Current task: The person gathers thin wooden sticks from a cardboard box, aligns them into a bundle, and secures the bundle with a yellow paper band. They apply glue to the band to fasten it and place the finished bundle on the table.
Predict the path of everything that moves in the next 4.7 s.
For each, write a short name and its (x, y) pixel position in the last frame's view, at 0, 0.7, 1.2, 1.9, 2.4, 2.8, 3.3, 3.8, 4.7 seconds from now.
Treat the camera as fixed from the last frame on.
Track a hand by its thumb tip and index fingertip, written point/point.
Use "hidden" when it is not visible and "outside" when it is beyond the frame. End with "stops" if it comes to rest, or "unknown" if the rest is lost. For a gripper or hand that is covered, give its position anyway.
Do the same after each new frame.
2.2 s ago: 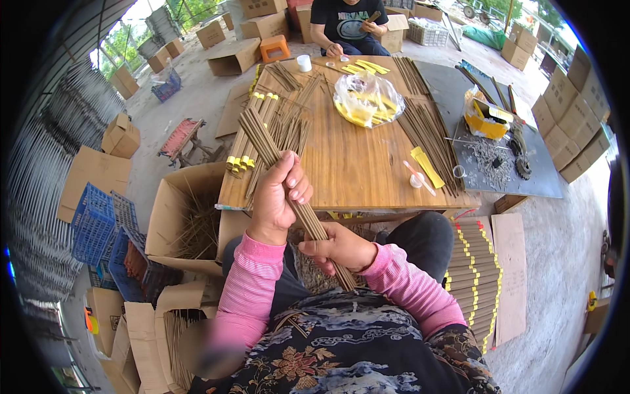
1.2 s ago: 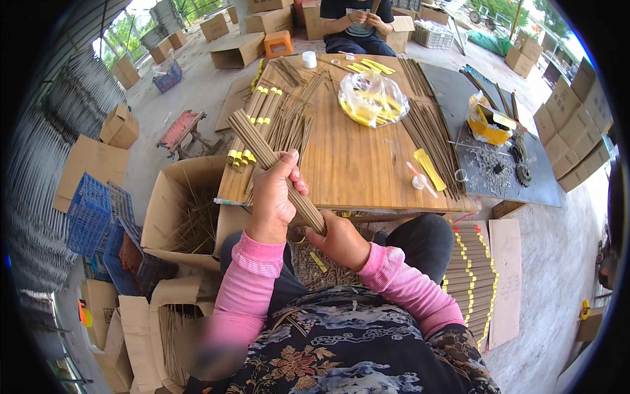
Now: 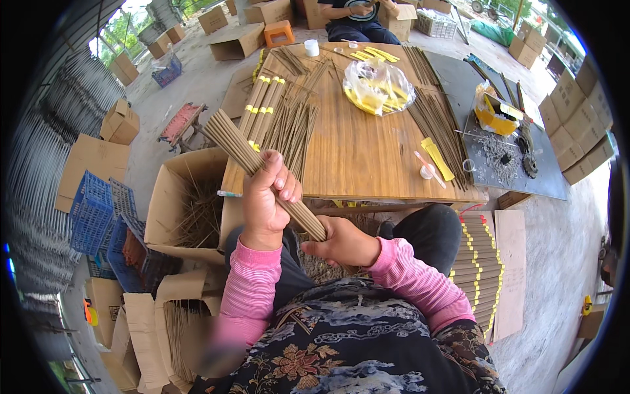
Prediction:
bundle of thin wooden sticks: (276, 188) (278, 189) (271, 190) (271, 189) (256, 190) (253, 195) (256, 197) (216, 192) (254, 187)
few thin wooden sticks: hidden hidden hidden hidden hidden hidden hidden (321, 230) (307, 154)
left hand: (273, 156)/(275, 161) (277, 155)/(278, 162) (272, 161)/(276, 164) (265, 161)/(275, 166) (255, 169)/(268, 188) (257, 174)/(269, 190) (252, 175)/(264, 186) (194, 169)/(207, 180) (249, 171)/(258, 187)
right hand: (303, 248)/(318, 244) (306, 237)/(320, 229) (300, 251)/(311, 242) (305, 249)/(312, 242) (304, 231)/(310, 215) (300, 228)/(309, 222) (296, 230)/(303, 223) (365, 251)/(368, 246) (285, 233)/(291, 239)

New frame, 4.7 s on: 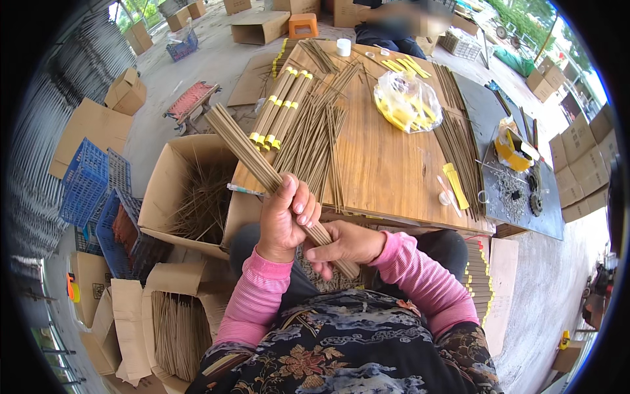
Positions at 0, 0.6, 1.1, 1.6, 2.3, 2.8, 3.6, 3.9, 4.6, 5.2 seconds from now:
bundle of thin wooden sticks: (283, 194) (284, 205) (266, 206) (278, 211) (262, 207) (234, 202) (276, 199) (276, 200) (263, 215) (267, 214)
left hand: (282, 176)/(289, 195) (297, 188)/(301, 199) (250, 178)/(267, 199) (279, 193)/(297, 216) (251, 188)/(271, 203) (210, 173)/(222, 190) (277, 171)/(287, 194) (272, 174)/(284, 193) (259, 191)/(271, 210) (267, 195)/(274, 208)
right hand: (310, 248)/(312, 253) (318, 251)/(328, 242) (313, 279)/(322, 272) (314, 270)/(324, 252) (335, 265)/(341, 257) (374, 211)/(377, 214) (306, 249)/(318, 235) (305, 257)/(316, 251) (316, 262)/(325, 245) (319, 262)/(325, 249)

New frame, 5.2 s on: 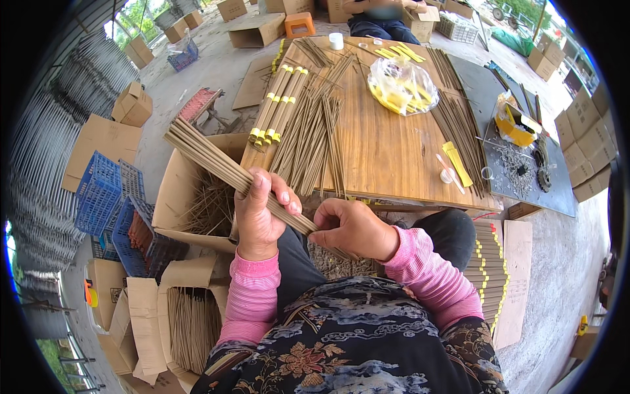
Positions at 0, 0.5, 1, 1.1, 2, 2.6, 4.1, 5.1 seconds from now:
bundle of thin wooden sticks: (261, 195) (268, 198) (269, 200) (264, 200) (246, 193) (289, 128) (363, 168) (359, 137)
few thin wooden sticks: hidden hidden hidden hidden (360, 151) (343, 133) (343, 133) hidden
left hand: (257, 175)/(266, 188) (251, 172)/(265, 186) (243, 170)/(259, 181) (233, 168)/(251, 180) (212, 168)/(228, 182) (294, 108)/(300, 128) (364, 119)/(362, 143) (357, 66)/(353, 92)
right hand: (315, 240)/(321, 228) (316, 237)/(319, 232) (317, 235)/(322, 231) (320, 235)/(325, 232) (369, 174)/(374, 179) (393, 148)/(386, 148) (361, 222)/(371, 231) (365, 184)/(368, 181)

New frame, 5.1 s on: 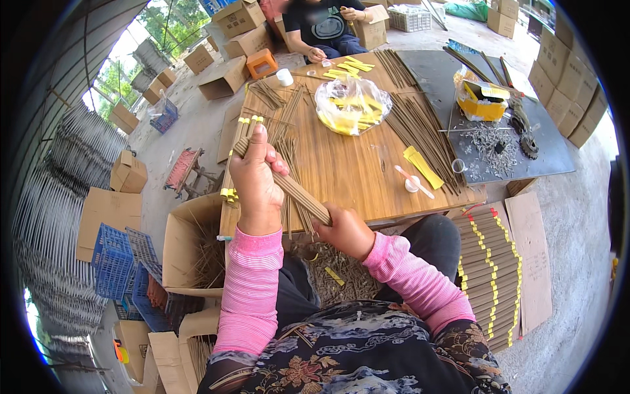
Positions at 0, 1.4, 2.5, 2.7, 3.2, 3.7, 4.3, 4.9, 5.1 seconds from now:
bundle of thin wooden sticks: (288, 185) (268, 166) (275, 156) (272, 166) (260, 170) (293, 180) (344, 186) (346, 199) (344, 197)
left hand: (257, 125)/(263, 151) (214, 102)/(224, 127) (308, 154)/(304, 163) (312, 169)/(308, 179) (298, 171)/(295, 179) (323, 217)/(319, 218) (346, 236)/(339, 227) (350, 258)/(344, 254) (343, 243)/(338, 234)
right hand: (315, 223)/(319, 219) (305, 212)/(312, 209) (303, 204)/(304, 196) (302, 216)/(303, 206) (303, 230)/(305, 222) (309, 224)/(309, 174) (319, 179)/(328, 199) (321, 196)/(331, 212) (322, 184)/(332, 201)

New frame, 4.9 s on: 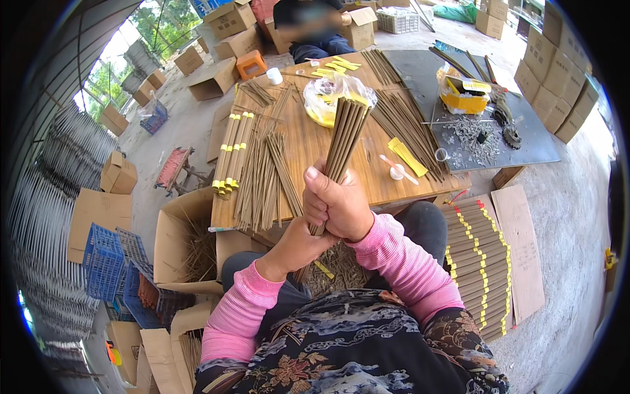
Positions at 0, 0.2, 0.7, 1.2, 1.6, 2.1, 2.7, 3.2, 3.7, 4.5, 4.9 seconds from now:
bundle of thin wooden sticks: (333, 177) (332, 176) (339, 179) (339, 185) (329, 198) (327, 196) (315, 194) (322, 189) (320, 179) (312, 191) (305, 208)
yellow paper band: (408, 157) (408, 157) (408, 157) (408, 157) (408, 157) (408, 157) (408, 157) (408, 157) (403, 153) (363, 190) (298, 238)
left hand: (338, 237)/(333, 235) (332, 223)/(326, 216) (330, 226)/(327, 216) (318, 220)/(329, 219) (314, 225)/(328, 235) (308, 230)/(324, 231) (300, 211)/(318, 226) (306, 207)/(321, 223) (308, 193)/(321, 209) (295, 208)/(312, 223) (291, 230)/(308, 241)
right hand: (310, 170)/(319, 186) (311, 161)/(320, 178) (323, 162)/(327, 180) (327, 156)/(333, 174) (319, 165)/(326, 185) (313, 175)/(316, 189) (314, 175)/(303, 177) (321, 175)/(311, 172) (405, 159)/(412, 156) (360, 186)/(356, 187) (301, 237)/(311, 242)

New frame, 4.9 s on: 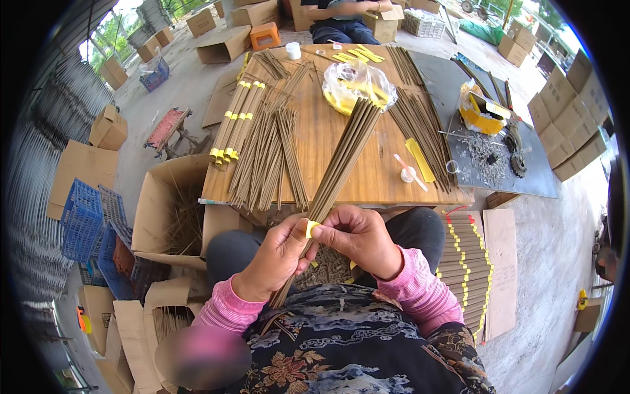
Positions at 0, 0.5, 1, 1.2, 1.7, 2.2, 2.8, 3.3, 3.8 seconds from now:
bundle of thin wooden sticks: (325, 199) (322, 202) (330, 203) (329, 204) (330, 204) (332, 184) (364, 206) (374, 214) (353, 198)
yellow paper band: (313, 230) (310, 234) (318, 231) (319, 231) (320, 232) (321, 212) (325, 222) (323, 233) (317, 210)
right hand: (317, 230)/(324, 236) (314, 235)/(325, 240) (320, 235)/(332, 241) (322, 234)/(331, 242) (325, 233)/(334, 241) (326, 223)/(334, 216) (344, 244)/(334, 232) (349, 255)/(338, 227) (334, 242)/(332, 202)

